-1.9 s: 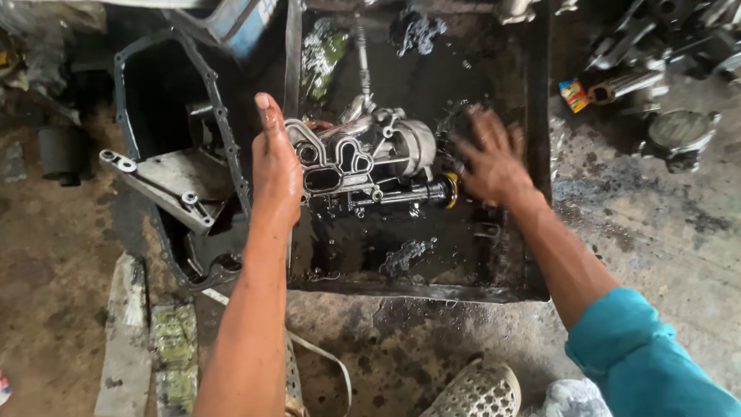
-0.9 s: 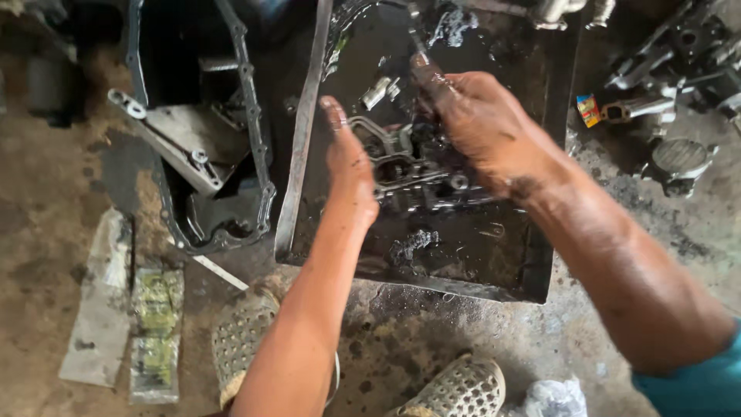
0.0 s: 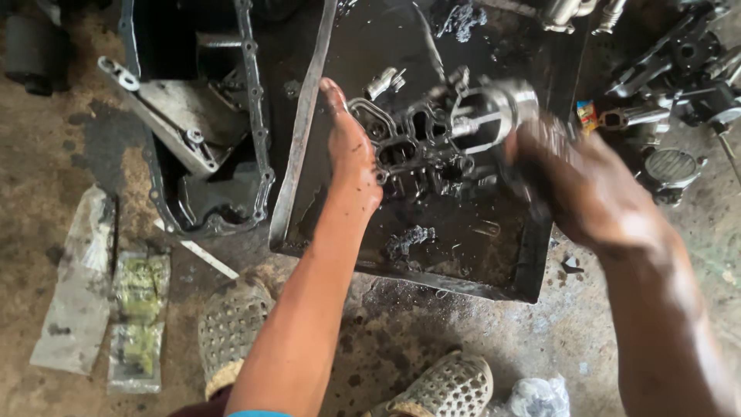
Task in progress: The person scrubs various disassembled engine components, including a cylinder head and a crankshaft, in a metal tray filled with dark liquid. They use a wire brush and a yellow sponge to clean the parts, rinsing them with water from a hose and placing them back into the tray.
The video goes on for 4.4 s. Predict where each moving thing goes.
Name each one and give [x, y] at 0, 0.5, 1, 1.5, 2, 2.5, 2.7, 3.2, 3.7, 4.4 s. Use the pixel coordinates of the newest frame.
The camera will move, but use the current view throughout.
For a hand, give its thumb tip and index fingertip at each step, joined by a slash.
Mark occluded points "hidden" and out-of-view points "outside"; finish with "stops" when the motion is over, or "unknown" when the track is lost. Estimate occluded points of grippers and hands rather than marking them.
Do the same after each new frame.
metal oil filter housing with black filler tube: [438, 139] [458, 122] [484, 127] [449, 128] [469, 159] [455, 143] [496, 132] [460, 144] [627, 61] [577, 100]
yellow oil filler cap: hidden [577, 128] [634, 140] [576, 108] [617, 140] hidden hidden hidden hidden hidden
dark scrubbing rag: [527, 168] [483, 191] [497, 207] [511, 223] [492, 96] [560, 68] [589, 92] [539, 108] hidden hidden
left hand: [332, 84]/[355, 119] [329, 76]/[354, 113] [338, 90]/[363, 119] [324, 113]/[331, 119] [353, 123]/[368, 135] [331, 115]/[372, 137] [358, 95]/[388, 109] [342, 105]/[369, 117] [716, 85]/[628, 63] [498, 226]/[543, 222]
right hand: [532, 135]/[506, 172] [475, 198]/[469, 180] [418, 196]/[424, 181] [529, 206]/[518, 197] [491, 94]/[479, 101] [523, 92]/[543, 131] [559, 94]/[571, 119] [538, 109]/[552, 134] [541, 178]/[527, 137] [709, 65]/[619, 54]

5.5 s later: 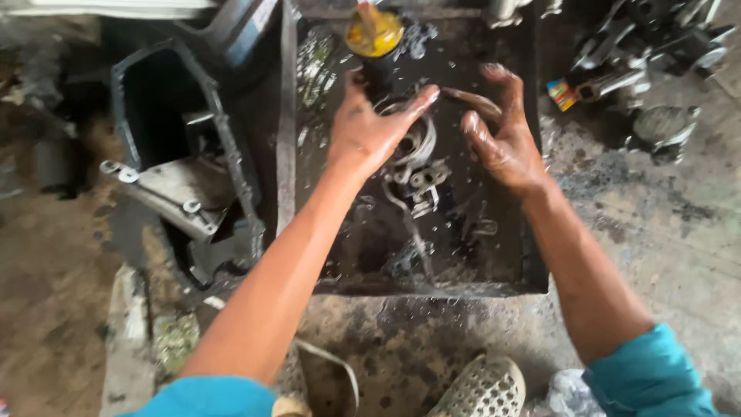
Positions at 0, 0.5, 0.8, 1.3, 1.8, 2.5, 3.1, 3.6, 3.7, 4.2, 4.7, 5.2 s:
metal oil filter housing with black filler tube: [408, 145] [417, 155] [419, 162] [454, 161] [482, 171] [484, 157] [460, 151] [486, 169] [480, 167] [474, 169] [416, 164] [401, 170]
yellow oil filler cap: [374, 31] [417, 44] [441, 61] [469, 45] [485, 43] [506, 41] [485, 46] [538, 75] [550, 84] [550, 89] [508, 184] [468, 198]
dark scrubbing rag: hidden [464, 150] [453, 154] [527, 79] [488, 62] [486, 57] hidden hidden hidden hidden [492, 222] [495, 205]
left hand: [435, 94]/[382, 74] [429, 97]/[382, 63] [439, 118]/[404, 49] [474, 103]/[422, 33] [496, 102]/[480, 56] [489, 99]/[482, 54] [509, 104]/[516, 68] [522, 120]/[525, 68] [518, 120]/[522, 70] [516, 119]/[519, 80] [410, 72]/[431, 70] [433, 148]/[447, 111]
right hand: [455, 134]/[476, 95] [440, 193]/[430, 155] [437, 191]/[436, 166] [507, 102]/[537, 36] [486, 76]/[493, 18] [505, 46]/[528, 30] [512, 68]/[557, 27] [549, 94]/[561, 56] [558, 107]/[540, 64] [595, 89]/[554, 77] [518, 195]/[491, 161] [414, 194]/[408, 176]

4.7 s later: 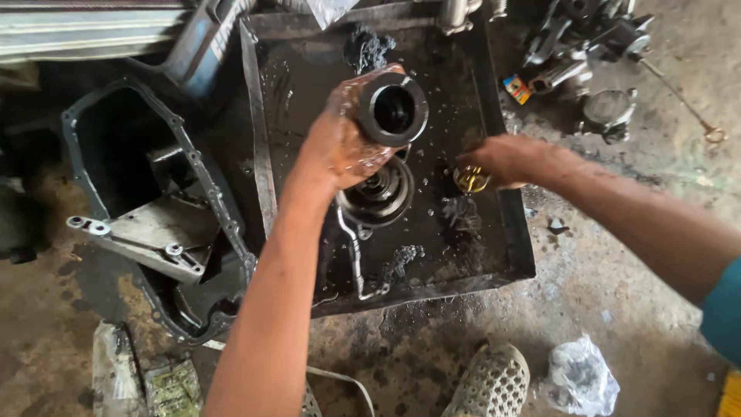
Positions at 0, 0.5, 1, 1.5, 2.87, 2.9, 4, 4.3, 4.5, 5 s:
metal oil filter housing with black filler tube: [382, 171] [370, 181] [382, 193] [376, 202] [380, 159] [379, 158] [383, 161] [399, 160] [402, 163] [403, 154]
yellow oil filler cap: [471, 178] [437, 196] [404, 213] [372, 229] stops
dark scrubbing rag: [461, 214] [461, 198] [461, 180] [461, 162] [467, 91] [453, 109] [444, 141] [511, 65] [476, 41] [435, 61]
left hand: [363, 84]/[382, 79] [398, 155]/[405, 118] [407, 181]/[426, 136] [374, 103]/[388, 95] [415, 114]/[409, 80] [415, 114]/[408, 79] [423, 124]/[415, 68] [436, 119]/[431, 65] [442, 117]/[437, 72] [399, 77]/[412, 72]
right hand: [480, 185]/[451, 157] [382, 198]/[373, 181] [406, 223]/[398, 217] [450, 148]/[437, 146] [456, 70]/[448, 61] [445, 99]/[438, 84] [432, 126]/[433, 124] [530, 7]/outside outside outside

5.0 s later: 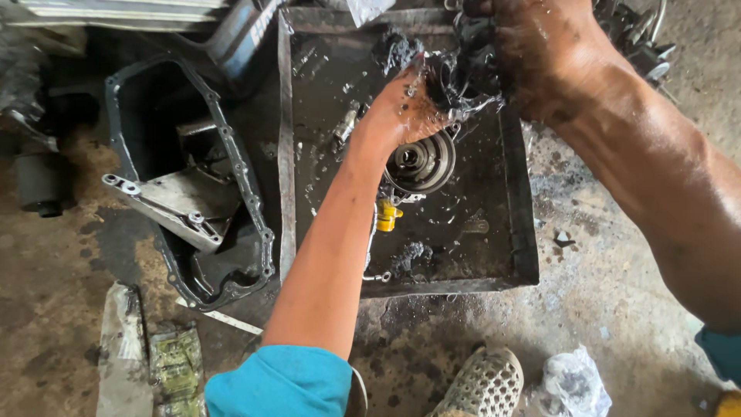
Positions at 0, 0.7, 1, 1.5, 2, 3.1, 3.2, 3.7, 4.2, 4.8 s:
metal oil filter housing with black filler tube: [421, 155] [414, 138] [421, 137] [436, 144] [449, 149] [452, 158] [450, 157] [441, 149] [433, 157] [451, 141]
yellow oil filler cap: [387, 215] [386, 210] [452, 159] [463, 37] [484, 60] [490, 74] [490, 67] [474, 53] [474, 77] [483, 50]
left hand: [427, 80]/[440, 76] [434, 90]/[430, 89] [447, 89]/[441, 86] [469, 91]/[460, 79] [478, 103]/[468, 97] [492, 108]/[488, 58] [490, 108]/[484, 57] [473, 98]/[473, 63] [479, 118]/[483, 86] [482, 89]/[453, 34]
right hand: outside/[483, 1] [383, 204]/[398, 202] [458, 161]/[470, 151] [497, 56]/[502, 22] [531, 72]/[524, 33] [508, 57]/[518, 23] [523, 74]/[523, 38] [501, 83]/[526, 50] [510, 106]/[494, 62] [503, 17]/[529, 55]

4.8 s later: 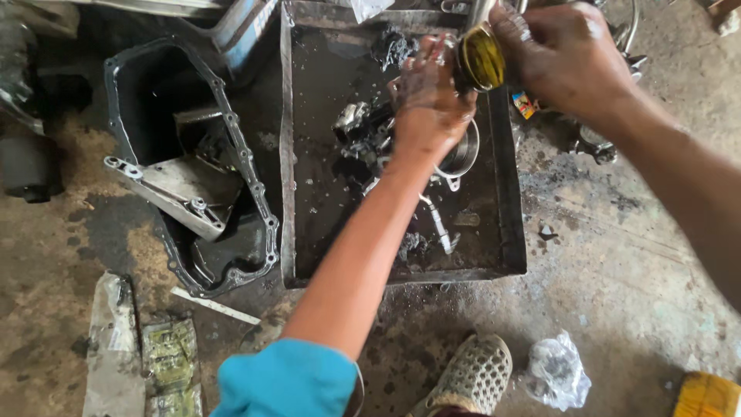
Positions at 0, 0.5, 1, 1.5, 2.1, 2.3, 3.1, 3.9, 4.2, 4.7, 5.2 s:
metal oil filter housing with black filler tube: [446, 145] [420, 126] [376, 125] [386, 118] [408, 100] [414, 114] [417, 125] [428, 103] [427, 120] [445, 118] [453, 97]
yellow oil filler cap: [483, 58] [441, 25] [351, 18] [354, 7] [405, 17] [404, 32] [370, 33] [398, 34] [384, 33] [425, 23] [445, 17]
dark scrubbing rag: hidden hidden [423, 162] [452, 137] [432, 142] [444, 133] [434, 190] [457, 118] [454, 129] [466, 129] [461, 158]
left hand: [476, 93]/[448, 39] [434, 105]/[402, 62] [386, 92]/[372, 76] [387, 83]/[351, 56] [433, 87]/[384, 50] [446, 105]/[384, 53] [405, 103]/[386, 97] [427, 97]/[391, 80] [421, 90]/[385, 74] [440, 95]/[404, 74] [451, 86]/[418, 77]
right hand: [502, 25]/[526, 63] [485, 111]/[499, 77] [416, 178]/[413, 157] [444, 155]/[453, 130] [426, 131]/[427, 124] [438, 140]/[436, 127] [447, 201]/[450, 175] [419, 160]/[428, 101] [429, 168]/[431, 110] [431, 168]/[438, 111] [432, 162]/[444, 113]

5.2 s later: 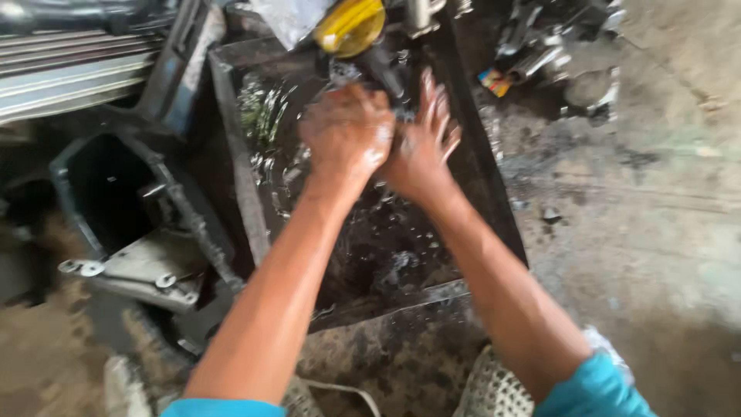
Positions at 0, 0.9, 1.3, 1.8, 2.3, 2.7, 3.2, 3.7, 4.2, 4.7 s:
metal oil filter housing with black filler tube: [388, 98] [386, 129] [389, 128] [397, 131] [391, 129] [395, 123] [391, 133] [384, 155] [381, 149] [396, 140]
yellow oil filler cap: [350, 24] outside outside outside [368, 7] [368, 15] [385, 26] [362, 34] [326, 28] [368, 41]
dark scrubbing rag: [421, 155] [435, 191] [432, 199] [445, 164] [426, 139] [434, 120] [421, 147] [434, 164] [449, 185] [420, 154]
left hand: [378, 89]/[348, 89] [384, 88]/[365, 86] [384, 80]/[363, 69] [406, 51]/[386, 66] [416, 89]/[355, 92] [409, 104]/[350, 97] [405, 124]/[350, 83] [404, 131]/[350, 127] [375, 108]/[344, 112] [388, 123]/[365, 117]
right hand: [389, 168]/[387, 115] [426, 221]/[423, 194] [420, 213]/[430, 189] [442, 193]/[446, 141] [425, 158]/[437, 129] [443, 137]/[443, 119] [433, 149]/[425, 132] [454, 144]/[450, 148] [443, 203]/[452, 179] [394, 175]/[401, 163]

